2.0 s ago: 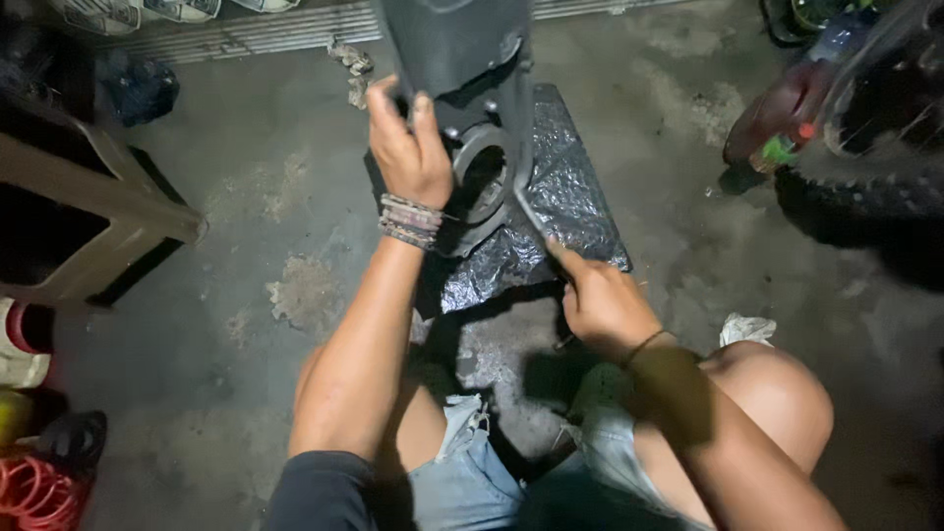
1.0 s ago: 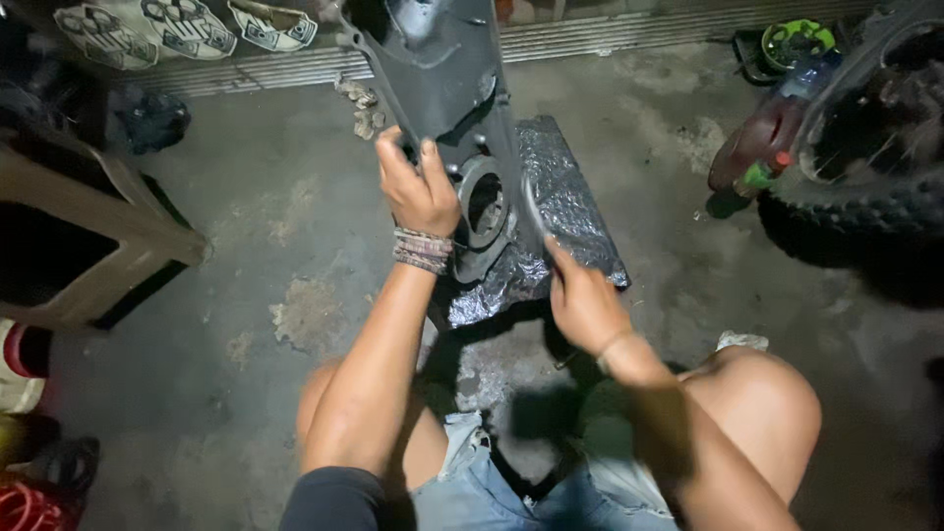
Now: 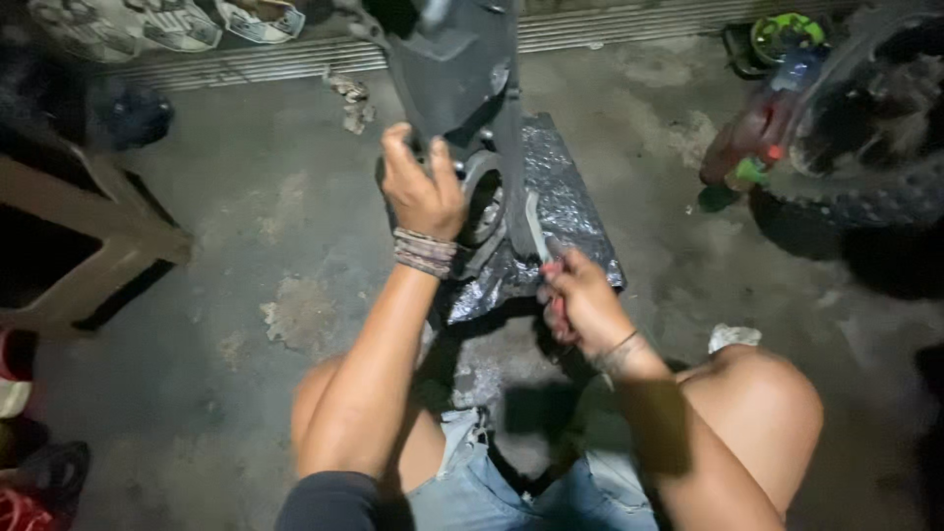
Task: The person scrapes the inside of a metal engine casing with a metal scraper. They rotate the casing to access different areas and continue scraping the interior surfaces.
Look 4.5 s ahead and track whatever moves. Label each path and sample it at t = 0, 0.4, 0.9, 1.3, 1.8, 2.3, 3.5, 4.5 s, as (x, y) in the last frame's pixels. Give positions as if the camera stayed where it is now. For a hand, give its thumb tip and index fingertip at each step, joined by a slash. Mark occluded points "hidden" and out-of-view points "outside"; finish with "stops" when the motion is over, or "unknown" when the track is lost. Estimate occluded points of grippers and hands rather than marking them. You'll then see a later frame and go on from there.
grey metal engine casing: (465, 81) (456, 76) (445, 76) (399, 107) (382, 108) (394, 105) (508, 57) (422, 81)
red-handled wire brush: (546, 258) (539, 286) (525, 277) (530, 233) (515, 212) (524, 256) (625, 269) (597, 274)
left hand: (432, 142)/(413, 129) (424, 150)/(411, 139) (443, 103)/(374, 81) (376, 122)/(359, 114) (354, 122)/(339, 108) (358, 124)/(354, 118) (474, 155)/(459, 143) (366, 116)/(386, 141)
right hand: (549, 273)/(543, 266) (554, 317)/(544, 286) (524, 307)/(527, 261) (519, 280)/(529, 233) (522, 268)/(516, 219) (531, 308)/(522, 263) (625, 309)/(634, 274) (603, 314)/(605, 273)

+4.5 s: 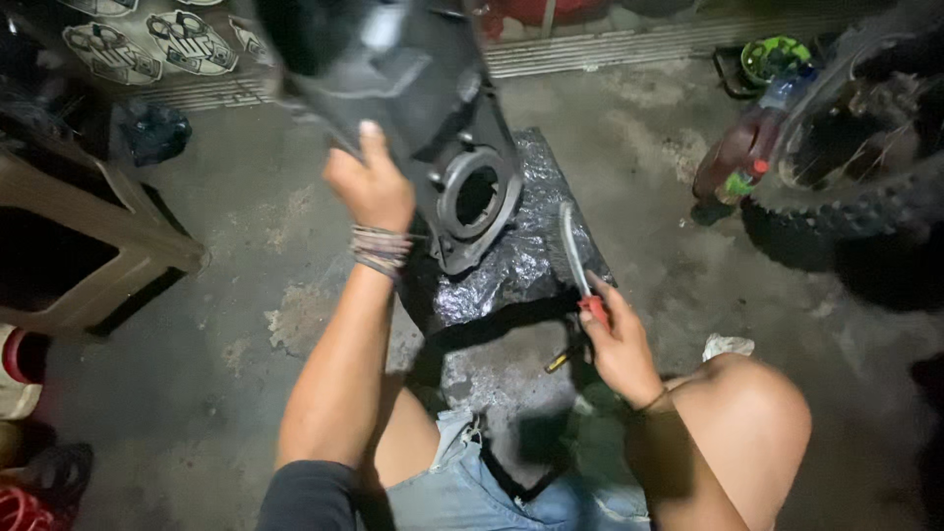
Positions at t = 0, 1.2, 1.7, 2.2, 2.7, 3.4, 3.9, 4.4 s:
grey metal engine casing: (413, 96) (354, 129) (346, 123) (356, 126) (343, 126) (352, 127) (354, 127) (374, 130)
red-handled wire brush: (581, 277) (454, 276) (493, 285) (459, 233) (439, 237) (457, 181) (470, 186) (506, 280)
left hand: (361, 127)/(380, 151) (319, 149)/(312, 146) (309, 140)/(304, 140) (323, 150)/(316, 144) (316, 148)/(320, 152) (324, 152)/(321, 148) (329, 154)/(326, 151) (336, 150)/(333, 145)
right hand: (586, 316)/(589, 277) (480, 322)/(462, 288) (527, 331)/(503, 290) (484, 284)/(465, 241) (477, 280)/(446, 250) (506, 186)/(471, 188) (537, 192)/(489, 187) (513, 323)/(512, 272)

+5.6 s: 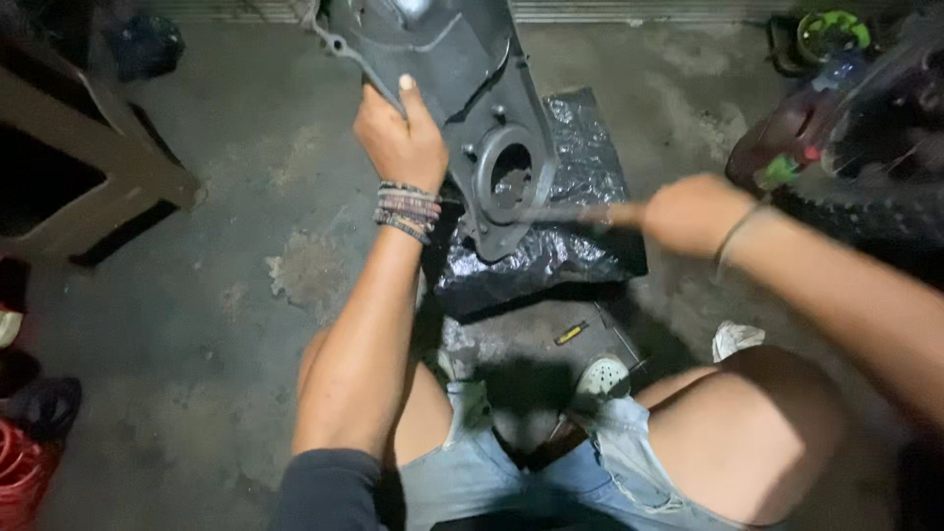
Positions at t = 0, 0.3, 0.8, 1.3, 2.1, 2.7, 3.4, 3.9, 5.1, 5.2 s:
grey metal engine casing: (450, 66) (450, 58) (439, 54) (441, 48) (445, 59) (442, 59) (427, 56) (432, 51) (444, 52) (438, 46)
red-handled wire brush: (590, 214) (591, 201) (571, 240) (545, 257) (570, 252) (536, 225) (576, 239) (535, 211) (512, 231) (531, 251)
left hand: (401, 80)/(405, 96) (403, 80)/(405, 85) (391, 92)/(393, 90) (393, 82)/(386, 82) (386, 82)/(382, 71) (394, 83)/(392, 72) (384, 84)/(376, 71) (391, 84)/(386, 78) (399, 86)/(398, 82) (397, 77)/(402, 81)
right hand: (661, 216)/(585, 216) (656, 206)/(589, 201) (633, 266)/(581, 246) (581, 310)/(551, 258) (621, 286)/(574, 249) (582, 279)/(545, 233) (613, 290)/(587, 243) (560, 258)/(539, 215) (524, 289)/(531, 235) (529, 298)/(532, 242)

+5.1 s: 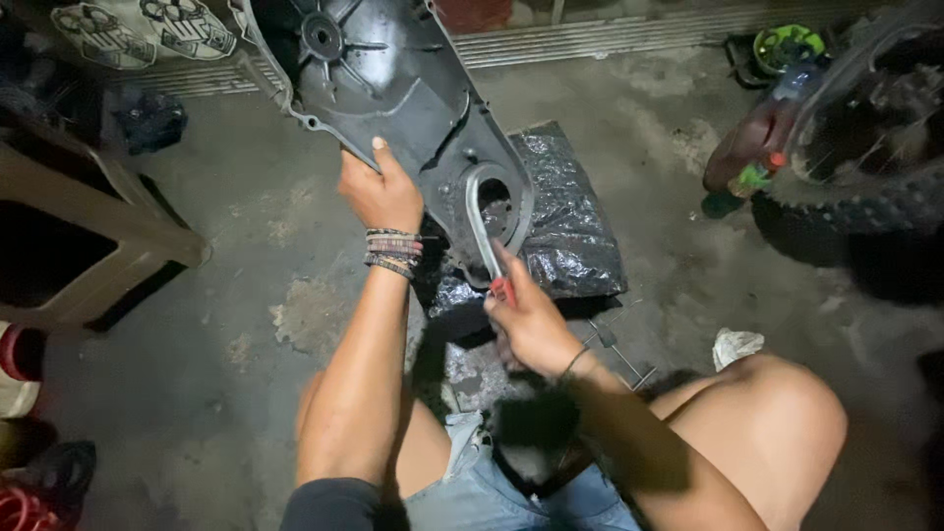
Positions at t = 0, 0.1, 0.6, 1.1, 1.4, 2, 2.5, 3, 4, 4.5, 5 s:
red-handled wire brush: (491, 263) (511, 279) (501, 229) (495, 265) (513, 288) (555, 282) (576, 211) (596, 157) (565, 139) (527, 149) (569, 138)
left hand: (372, 143)/(372, 140) (369, 137)/(375, 139) (376, 147)/(384, 162) (382, 143)/(384, 157) (377, 140)/(370, 126) (374, 141)/(377, 150) (379, 140)/(379, 143) (370, 137)/(376, 135) (386, 147)/(386, 158) (378, 143)/(379, 151) (380, 134)/(382, 147)
right hand: (507, 317)/(510, 265) (513, 325)/(511, 271) (493, 268)/(503, 216) (486, 314)/(496, 259) (524, 331)/(514, 270) (585, 316)/(554, 272) (599, 236)/(586, 206) (619, 151)/(647, 167) (586, 135)/(623, 143) (540, 147)/(582, 148) (584, 140)/(618, 127)

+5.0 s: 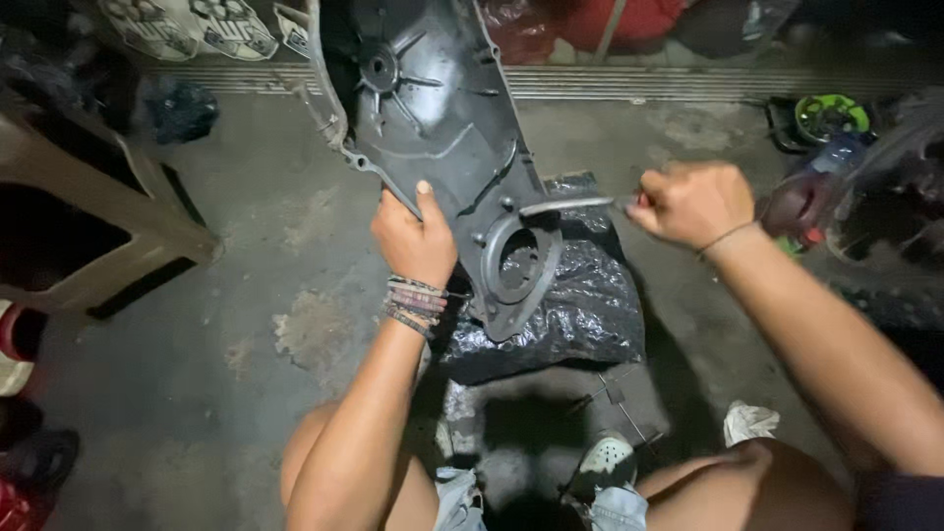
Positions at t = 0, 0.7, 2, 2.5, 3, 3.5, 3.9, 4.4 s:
grey metal engine casing: (443, 148) (441, 149) (442, 156) (454, 151) (473, 127) (662, 230) (657, 285) (532, 136)
red-handled wire brush: (608, 201) (594, 227) (584, 269) (580, 352) (597, 248) (649, 214) (684, 192) (687, 293)
left hand: (416, 181)/(415, 193) (410, 187)/(414, 187) (414, 184)/(408, 189) (416, 191)/(419, 187) (416, 176)/(426, 200) (555, 261)/(558, 248) (589, 294)/(587, 277) (461, 169)/(463, 164)
right hand: (624, 205)/(661, 196) (607, 240)/(634, 243) (586, 289)/(611, 305) (598, 329)/(619, 350) (603, 275)/(608, 287) (646, 298)/(629, 309) (655, 302)/(641, 309) (695, 316)/(661, 312)

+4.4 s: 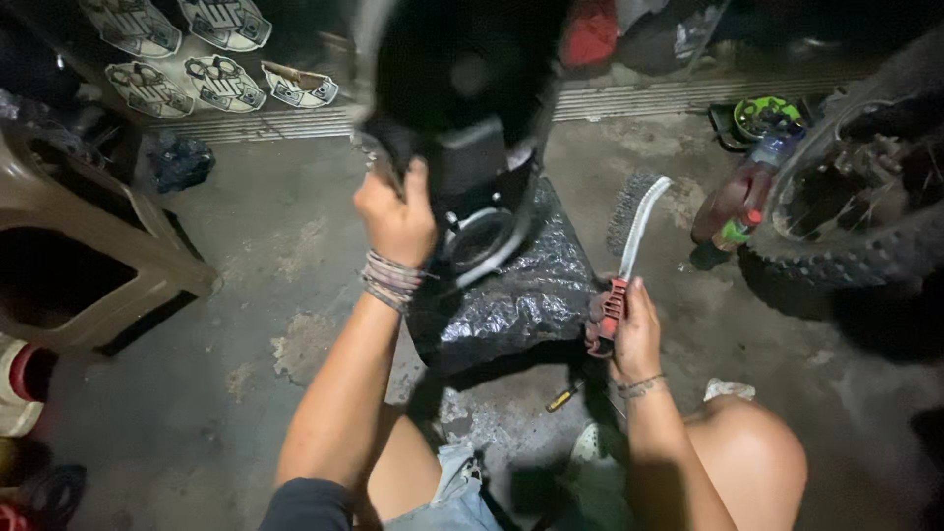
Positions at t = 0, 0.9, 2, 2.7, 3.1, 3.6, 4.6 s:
grey metal engine casing: (465, 133) (495, 239) (487, 263) (493, 261) (492, 216) (476, 240) (458, 231)
red-handled wire brush: (627, 263) (573, 264) (516, 251) (514, 204) (625, 235) (564, 274) (538, 246)
left hand: (410, 163)/(413, 160) (450, 208)/(448, 206) (446, 227)/(440, 234) (455, 223)/(447, 230) (466, 162)/(455, 160) (465, 196)/(466, 187) (417, 226)/(399, 230)
right hand: (636, 281)/(609, 283) (585, 301)/(589, 252) (530, 291)/(528, 263) (526, 225)/(525, 215) (629, 263)/(633, 239) (573, 284)/(568, 266) (546, 276)/(542, 259)

